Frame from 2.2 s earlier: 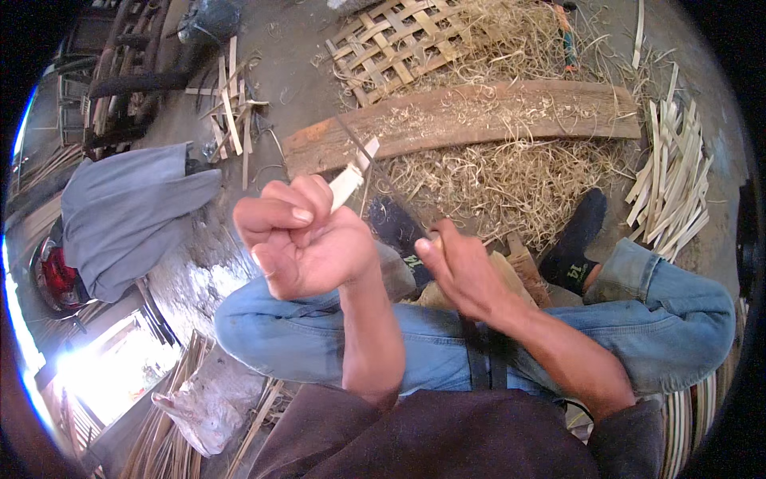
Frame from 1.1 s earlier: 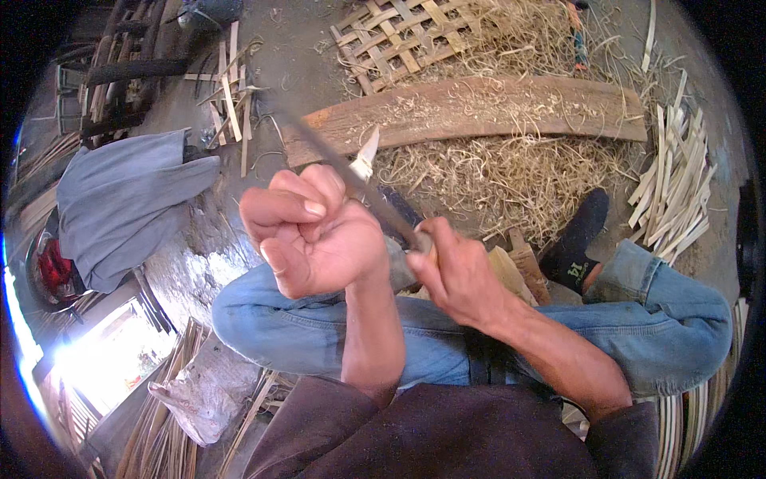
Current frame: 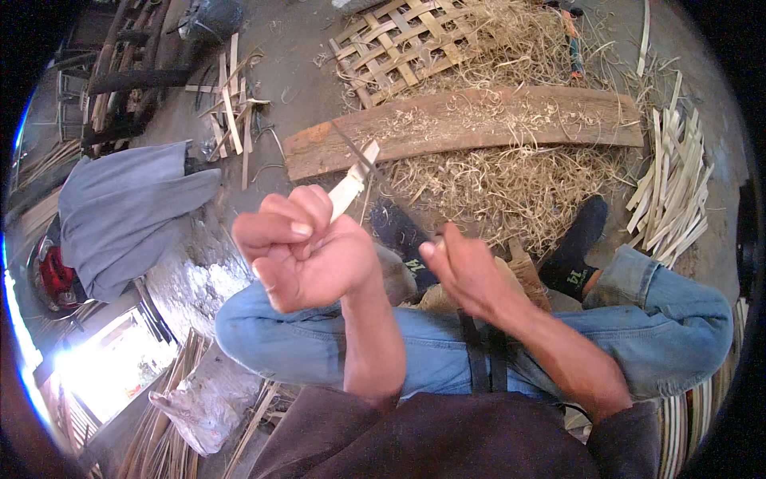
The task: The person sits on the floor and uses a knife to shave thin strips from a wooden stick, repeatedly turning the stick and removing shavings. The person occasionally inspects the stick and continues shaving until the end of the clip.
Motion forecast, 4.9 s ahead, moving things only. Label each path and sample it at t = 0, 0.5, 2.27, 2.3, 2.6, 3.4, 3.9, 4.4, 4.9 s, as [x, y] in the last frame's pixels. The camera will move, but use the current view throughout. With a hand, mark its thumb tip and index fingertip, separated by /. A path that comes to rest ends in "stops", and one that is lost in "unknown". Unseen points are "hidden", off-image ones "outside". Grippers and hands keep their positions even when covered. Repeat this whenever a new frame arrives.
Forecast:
wooden-handled knife: [388, 189] [388, 188] [353, 209] [346, 212] [356, 193] [360, 190] [369, 188] [597, 76] [528, 126]
pale flat wooden stick: [353, 181] [355, 183] [329, 203] [332, 202] [337, 185] [343, 190] [365, 186] [531, 127] [514, 111]
left hand: [242, 270]/[289, 229] [249, 274]/[295, 230] [227, 264]/[250, 219] [226, 265]/[248, 220] [228, 233]/[254, 191] [218, 268]/[279, 208] [264, 282]/[311, 218] [324, 360]/[373, 249] [505, 225]/[529, 243]
right hand: [418, 246]/[434, 231] [428, 243]/[441, 228] [405, 270]/[427, 251] [402, 275]/[424, 255] [406, 257]/[432, 243] [412, 262]/[432, 237] [422, 253]/[442, 230] [528, 121]/[542, 115] [598, 198]/[599, 157]

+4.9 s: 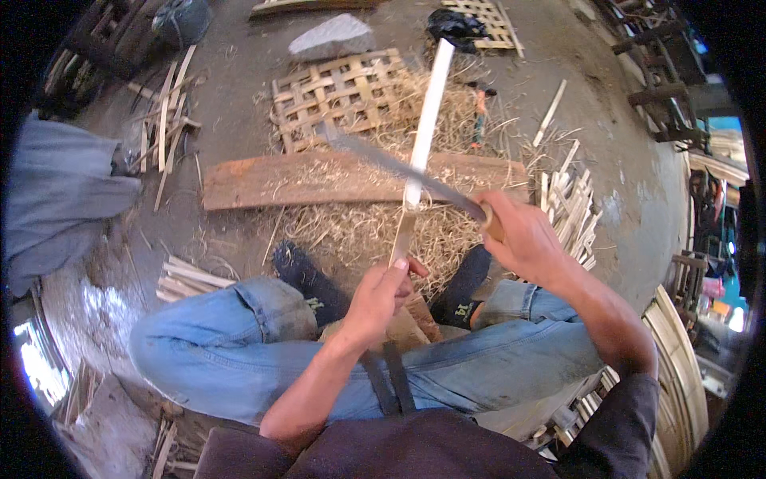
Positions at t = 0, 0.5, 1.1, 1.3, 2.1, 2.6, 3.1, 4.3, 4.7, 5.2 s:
wooden-handled knife: [426, 182] [417, 233] [423, 223] [421, 239] [420, 236] [432, 218] [426, 217] [487, 166] [466, 171] [360, 241]
pale flat wooden stick: [416, 170] [405, 178] [421, 191] [426, 193] [430, 192] [417, 196] [410, 193] [461, 192] [441, 204] [287, 227]
left hand: [403, 259]/[422, 275] [407, 253]/[422, 277] [407, 251]/[424, 267] [406, 253]/[419, 271] [411, 249]/[419, 272] [406, 244]/[416, 266] [404, 241]/[417, 259] [434, 266]/[442, 287] [450, 274]/[409, 236] [216, 322]/[244, 211]
right hand: [481, 235]/[482, 204] [478, 248]/[480, 243] [479, 237]/[480, 227] [476, 249]/[478, 242] [477, 241]/[479, 229] [477, 237]/[480, 231] [477, 240]/[479, 229] [459, 204]/[463, 203] [444, 198]/[446, 199] [357, 278]/[369, 253]

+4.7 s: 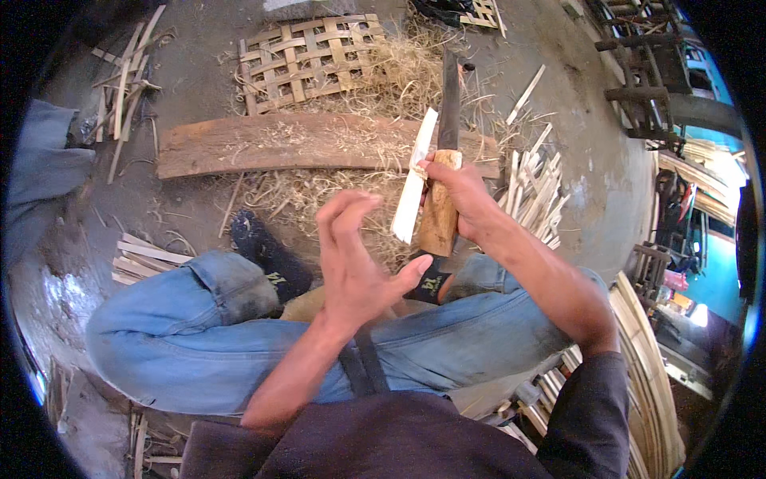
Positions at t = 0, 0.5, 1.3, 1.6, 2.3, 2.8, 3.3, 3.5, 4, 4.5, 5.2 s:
wooden-handled knife: [448, 138] [328, 206] [267, 220] [267, 219] [270, 217] [271, 217] [270, 221] [270, 221] [269, 229] [364, 170] [444, 134]
pale flat wooden stick: [418, 170] [255, 183] [289, 170] [288, 172] [289, 170] [288, 174] [294, 181] [291, 180] [286, 181] [339, 204] [428, 141]
left hand: [433, 244]/[389, 201] [167, 313]/[201, 164] [224, 346]/[232, 222] [203, 344]/[222, 233] [220, 332]/[232, 238] [224, 298]/[232, 241] [240, 274]/[241, 237] [226, 280]/[233, 238] [212, 320]/[225, 261] [309, 384]/[300, 300] [396, 220]/[411, 242]
right hand: [421, 163]/[423, 165] [325, 246]/[338, 219] [318, 276]/[338, 264] [315, 264]/[327, 249] [318, 261]/[334, 254] [319, 264]/[335, 257] [318, 266]/[334, 258] [318, 265]/[335, 255] [315, 281]/[336, 263] [335, 194]/[331, 204] [448, 187]/[466, 159]

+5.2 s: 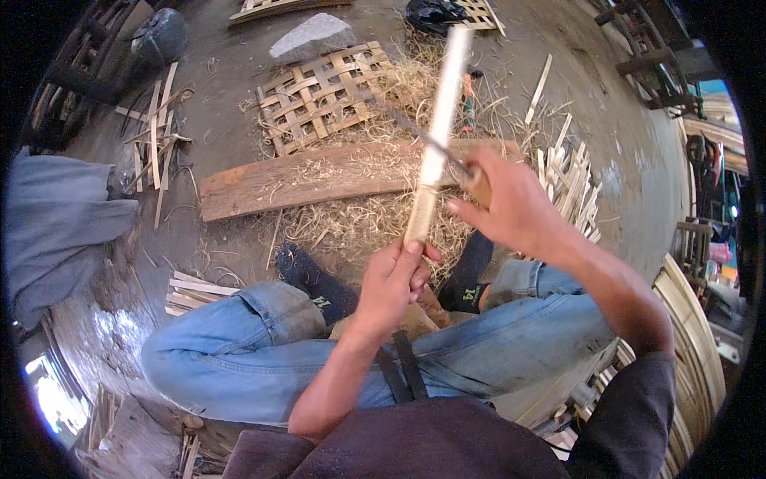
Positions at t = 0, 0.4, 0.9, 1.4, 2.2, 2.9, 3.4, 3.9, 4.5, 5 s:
wooden-handled knife: [445, 153] [412, 208] [427, 200] [425, 229] [448, 183] [425, 214] [488, 145] [411, 234] [449, 187] [444, 173]
pale flat wooden stick: [433, 162] [403, 157] [422, 165] [437, 170] [431, 163] [426, 162] [462, 172] [419, 170] [456, 218] [444, 228]
left hand: [414, 239]/[433, 258] [398, 232]/[413, 250] [412, 232]/[425, 254] [423, 235]/[431, 254] [421, 234]/[429, 253] [418, 232]/[427, 251] [445, 255]/[451, 273] [414, 236]/[429, 244] [419, 252]/[431, 271] [317, 201]/[398, 218]
right hand: [457, 202]/[471, 172] [470, 234]/[475, 221] [492, 207]/[492, 203] [493, 206]/[493, 204] [504, 196]/[507, 187] [483, 216]/[485, 210] [462, 183]/[466, 183] [470, 234]/[478, 223] [467, 217]/[463, 195] [467, 226]/[466, 207]

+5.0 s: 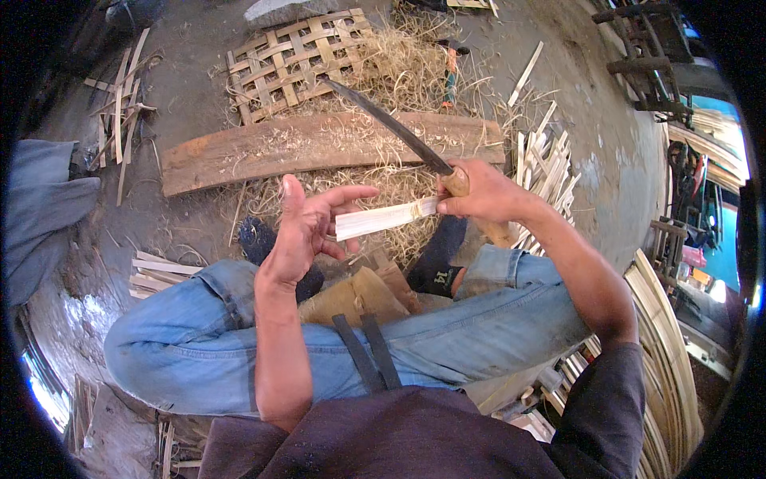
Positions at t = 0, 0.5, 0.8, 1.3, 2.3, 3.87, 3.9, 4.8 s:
wooden-handled knife: [421, 148] [385, 197] [389, 185] [390, 182] [394, 181] [444, 134] [442, 135] [397, 176]
pale flat wooden stick: [419, 208] [392, 145] [387, 148] [400, 147] [411, 141] [413, 147] [411, 148] [379, 146]
left hand: [280, 175]/[369, 195] [371, 210]/[381, 201] [379, 218]/[390, 215] [377, 210]/[391, 226] [386, 200]/[399, 222] [407, 228]/[425, 241] [406, 229]/[424, 240] [374, 212]/[385, 226]
right hand: [443, 207]/[443, 186] [444, 206]/[448, 194] [444, 202]/[447, 191] [444, 188]/[447, 181] [460, 187]/[459, 182] [421, 180]/[429, 172] [419, 179]/[427, 171] [453, 196]/[455, 190]

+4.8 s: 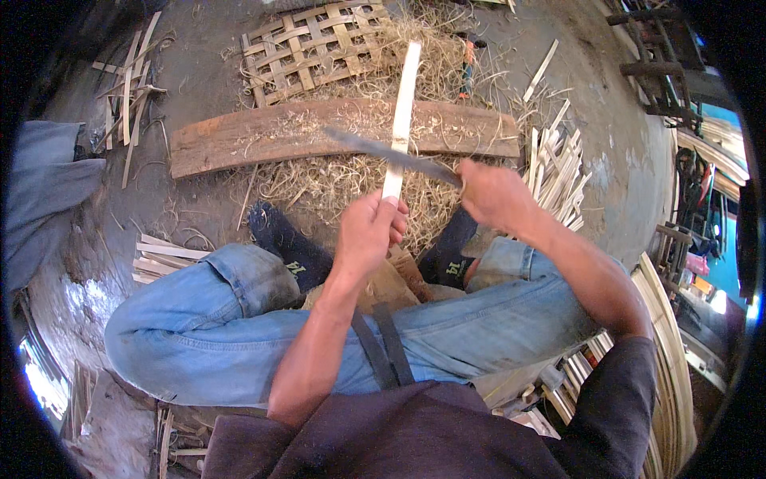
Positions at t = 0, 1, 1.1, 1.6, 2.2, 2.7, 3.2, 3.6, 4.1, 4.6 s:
wooden-handled knife: [415, 163] [424, 126] [400, 138] [345, 153] [309, 172] [320, 174] [326, 168] [324, 173] stops
pale flat wooden stick: [401, 131] [395, 154] [368, 155] [329, 149] [374, 115] [363, 118] [349, 121] [351, 131] [365, 135] [364, 128]
left hand: [393, 197]/[403, 213] [385, 212]/[373, 207] [359, 213]/[335, 178] [268, 236]/[319, 176] [269, 186]/[310, 135] [269, 183]/[304, 138] [192, 174]/[265, 121] [206, 189]/[278, 135] [237, 220]/[292, 150] [235, 208]/[304, 136]
right hand: [472, 186]/[474, 180] [392, 155]/[392, 156] [369, 162]/[365, 163] [318, 171]/[313, 178] [344, 245]/[357, 220] [344, 238]/[357, 217] [357, 237]/[363, 202] [351, 236]/[364, 210] [355, 233]/[370, 213] [352, 237]/[361, 213]

